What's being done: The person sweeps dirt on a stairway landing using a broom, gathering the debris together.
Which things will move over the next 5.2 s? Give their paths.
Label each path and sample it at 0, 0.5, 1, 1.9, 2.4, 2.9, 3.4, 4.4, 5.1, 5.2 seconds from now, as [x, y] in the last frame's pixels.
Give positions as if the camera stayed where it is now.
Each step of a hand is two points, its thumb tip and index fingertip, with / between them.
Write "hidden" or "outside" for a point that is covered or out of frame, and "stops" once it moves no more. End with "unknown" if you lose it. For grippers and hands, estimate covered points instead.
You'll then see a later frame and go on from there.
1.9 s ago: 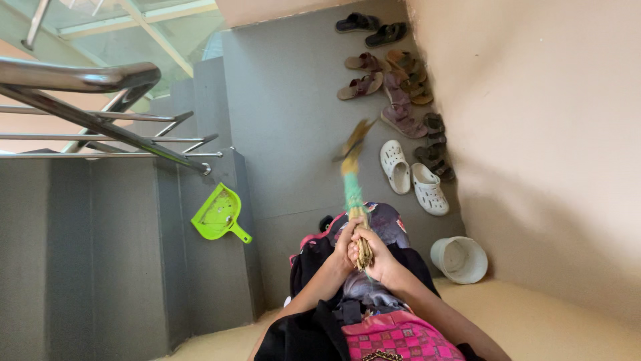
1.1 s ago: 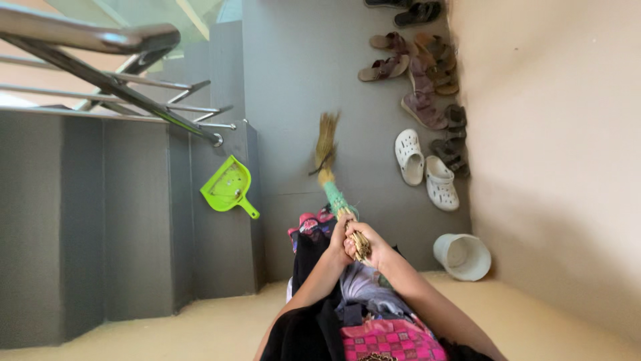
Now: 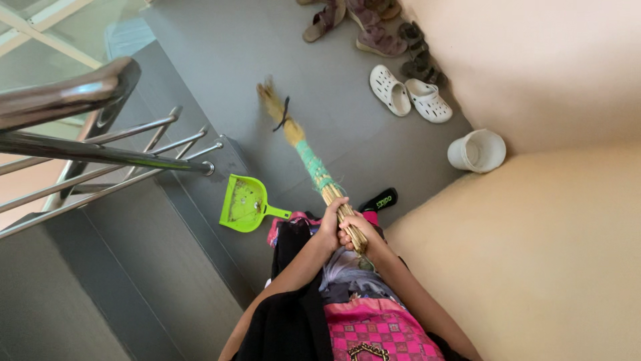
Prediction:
straw broom with green binding: [314, 165] [326, 191] [321, 165] [336, 162] [307, 191] [327, 167] [299, 177] [298, 164] [290, 171] [295, 165]
left hand: [345, 199]/[355, 213] [340, 212]/[351, 226] [342, 202]/[350, 215] [346, 199]/[352, 210] [336, 202]/[339, 221] [335, 193]/[344, 209] [318, 188]/[327, 204] stops
right hand: [343, 223]/[343, 220] [333, 234]/[335, 239] [337, 233]/[341, 223] [334, 227]/[336, 225] [332, 223]/[334, 230] [323, 222]/[326, 218] [314, 214]/[317, 221] stops

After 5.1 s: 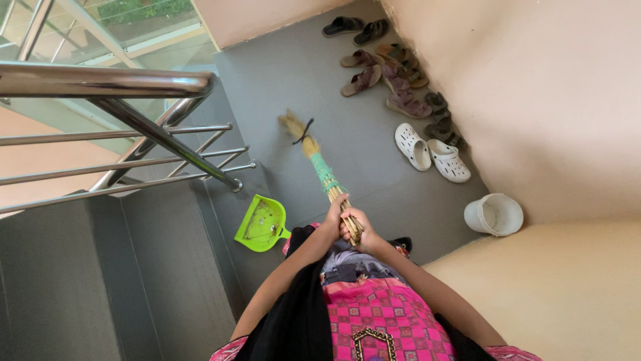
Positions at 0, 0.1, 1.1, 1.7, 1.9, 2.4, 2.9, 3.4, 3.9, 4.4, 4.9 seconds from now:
straw broom with green binding: [324, 172] [329, 167] [357, 182] [349, 163] [354, 181] [340, 173] [349, 196] [354, 167] [322, 194] [346, 191] [341, 201]
left hand: [345, 195]/[350, 212] [346, 192]/[351, 208] [355, 196]/[362, 215] [353, 193]/[361, 208] [356, 198]/[364, 216] [347, 198]/[356, 212] [351, 206]/[359, 220] [352, 196]/[361, 211] [344, 206]/[357, 222] [354, 210]/[370, 223] [349, 209]/[363, 223]
right hand: [345, 214]/[345, 216] [343, 213]/[343, 217] [343, 212]/[341, 218] [346, 212]/[348, 211] [345, 214]/[343, 220] [340, 219]/[342, 217] [341, 216]/[339, 222] [343, 215]/[342, 219] [340, 218]/[340, 230] [351, 224]/[351, 241] [352, 204]/[348, 216]

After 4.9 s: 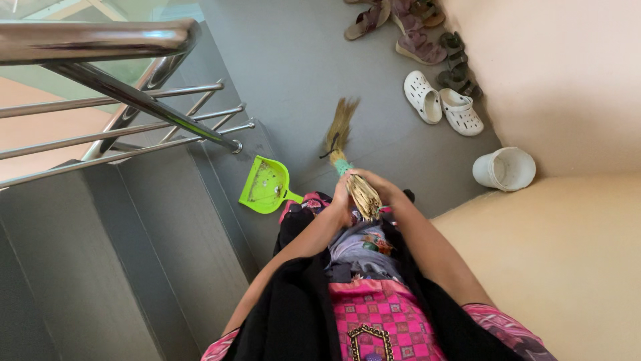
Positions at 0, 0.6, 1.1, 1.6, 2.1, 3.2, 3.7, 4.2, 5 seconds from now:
straw broom with green binding: [343, 166] [348, 137] [343, 156] [365, 131] [347, 141] [350, 126] [344, 156] [356, 122] [350, 127]
left hand: [351, 175]/[366, 189] [354, 148]/[360, 157] [352, 162]/[356, 168] [361, 143]/[371, 153] [352, 148]/[365, 156] [356, 141]/[365, 155] [353, 151]/[365, 163] [356, 139]/[367, 150] [357, 138]/[368, 150]
right hand: [354, 170]/[350, 183] [353, 156]/[346, 159] [355, 168]/[347, 173] [362, 150]/[354, 152] [350, 154]/[344, 159] [353, 152]/[348, 152] [347, 160]/[340, 169] [354, 148]/[349, 148] [356, 151]/[350, 151]

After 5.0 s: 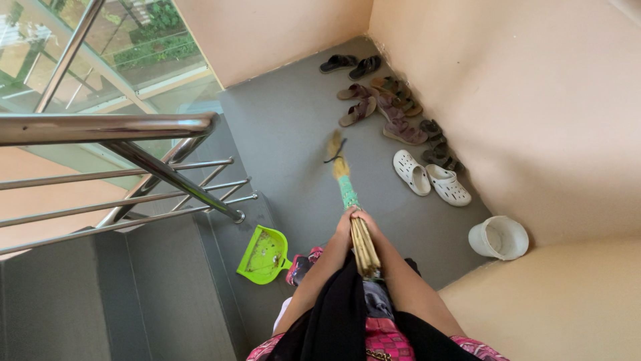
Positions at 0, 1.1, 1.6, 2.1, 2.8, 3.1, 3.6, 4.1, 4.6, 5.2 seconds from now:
straw broom with green binding: [348, 193] [359, 203] [350, 197] [345, 221] [351, 212] [347, 203] [348, 213] [354, 192] [351, 211] [347, 216]
left hand: [355, 202]/[365, 212] [354, 208]/[365, 216] [358, 207]/[368, 213] [359, 215]/[372, 222] [355, 213]/[366, 218] [360, 213]/[367, 222] [355, 214]/[367, 221] [355, 203]/[365, 211] [364, 213]/[372, 225] [352, 212]/[364, 218]
right hand: [354, 213]/[349, 213] [352, 216]/[348, 216] [358, 212]/[352, 206] [351, 219]/[346, 228] [352, 219]/[345, 227] [358, 216]/[348, 221] [351, 221]/[345, 224] [353, 213]/[350, 212] [358, 217]/[348, 221] [349, 221]/[341, 225]

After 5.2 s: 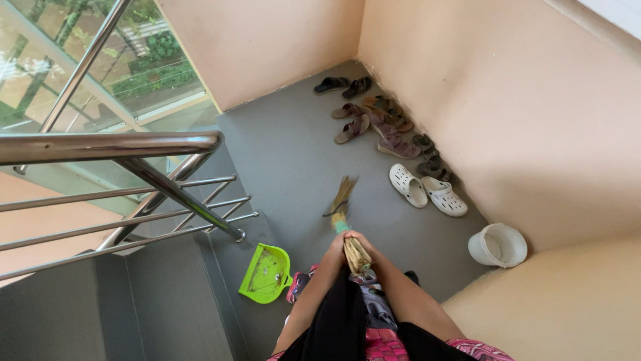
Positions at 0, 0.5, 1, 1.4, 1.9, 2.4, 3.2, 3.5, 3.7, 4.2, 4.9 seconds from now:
straw broom with green binding: [343, 228] [345, 206] [341, 226] [349, 217] [343, 217] [334, 234] [331, 236] [337, 211] [342, 207] [335, 219] [328, 222]
left hand: [348, 224]/[359, 229] [351, 219]/[362, 227] [352, 228]/[361, 238] [349, 222]/[362, 230] [352, 221]/[361, 230] [350, 229]/[360, 235] [343, 229]/[353, 233] [344, 223]/[347, 232] [343, 220]/[349, 228] [348, 225]/[350, 236] [340, 227]/[346, 236]
right hand: [345, 232]/[338, 237] [348, 230]/[344, 225] [350, 232]/[342, 239] [349, 231]/[341, 238] [350, 228]/[341, 234] [345, 236]/[340, 244] [341, 235]/[336, 244] [346, 228]/[340, 226] stops

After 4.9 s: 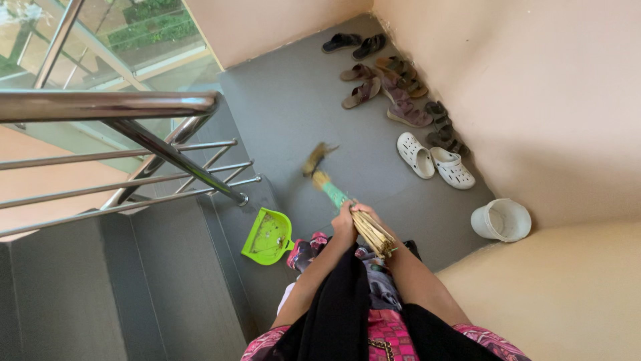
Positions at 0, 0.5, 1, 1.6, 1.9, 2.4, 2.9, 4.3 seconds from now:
straw broom with green binding: [335, 196] [345, 193] [340, 188] [335, 202] [342, 181] [332, 209] [341, 208] [332, 225]
left hand: [348, 201]/[352, 211] [347, 200]/[350, 211] [351, 199]/[354, 210] [352, 203]/[356, 214] [354, 195]/[355, 207] [347, 204]/[353, 213] [354, 203]/[365, 207] [338, 225]/[349, 226]
right hand: [353, 207]/[345, 205] [349, 207]/[341, 213] [354, 205]/[348, 213] [358, 207]/[352, 214] [357, 203]/[348, 202] [352, 207]/[348, 213] [360, 213]/[359, 222] [336, 241]/[336, 245]

